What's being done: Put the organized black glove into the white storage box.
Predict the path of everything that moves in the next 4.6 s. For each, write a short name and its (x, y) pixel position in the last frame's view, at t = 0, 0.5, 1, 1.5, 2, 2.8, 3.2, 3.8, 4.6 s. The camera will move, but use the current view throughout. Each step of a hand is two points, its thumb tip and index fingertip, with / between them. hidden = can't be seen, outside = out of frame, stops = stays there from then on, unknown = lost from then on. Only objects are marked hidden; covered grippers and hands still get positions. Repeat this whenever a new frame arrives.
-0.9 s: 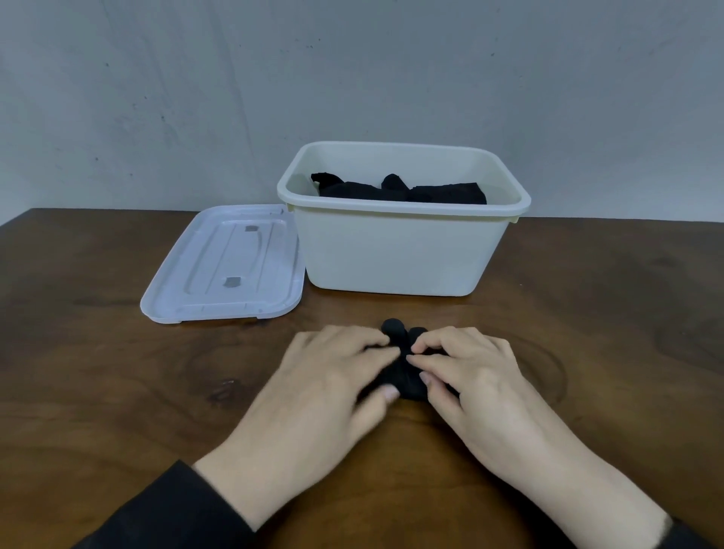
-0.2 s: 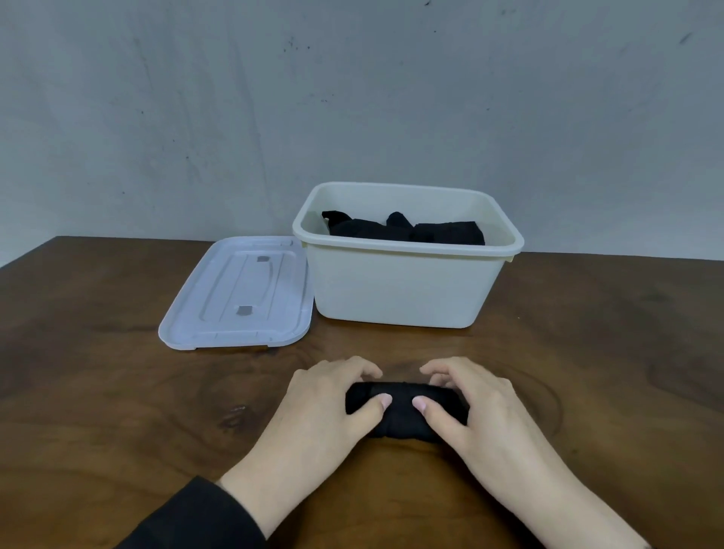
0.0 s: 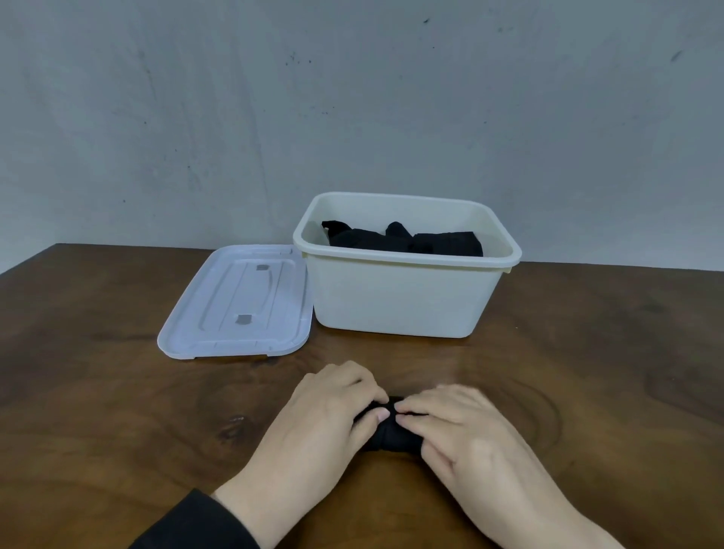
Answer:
black glove: (396, 427) (398, 416) (427, 200) (432, 244) (483, 283) (483, 283) (483, 283) hidden hidden
pale lavender plastic lid: (243, 300) (243, 300) (243, 300) (243, 300) (242, 297) (238, 214) (343, 118) (428, 235) (428, 264)
white storage box: (403, 269) (403, 269) (403, 269) (403, 269) (403, 269) (429, 314) (433, 329) stops
left hand: (386, 406)/(391, 403) (396, 428)/(406, 370) (333, 334)/(340, 321) (334, 332)/(340, 323) (298, 340)/(295, 329) (137, 204)/(149, 201) outside (314, 230)/(301, 202) (320, 264)/(327, 240)
right hand: (421, 428)/(396, 419) (429, 483)/(402, 422) (463, 204)/(449, 199) (429, 226)/(423, 234) (444, 283)/(433, 291) (485, 302)/(455, 330) (613, 160)/(678, 104) (550, 238)/(538, 249) (565, 290)/(556, 254)

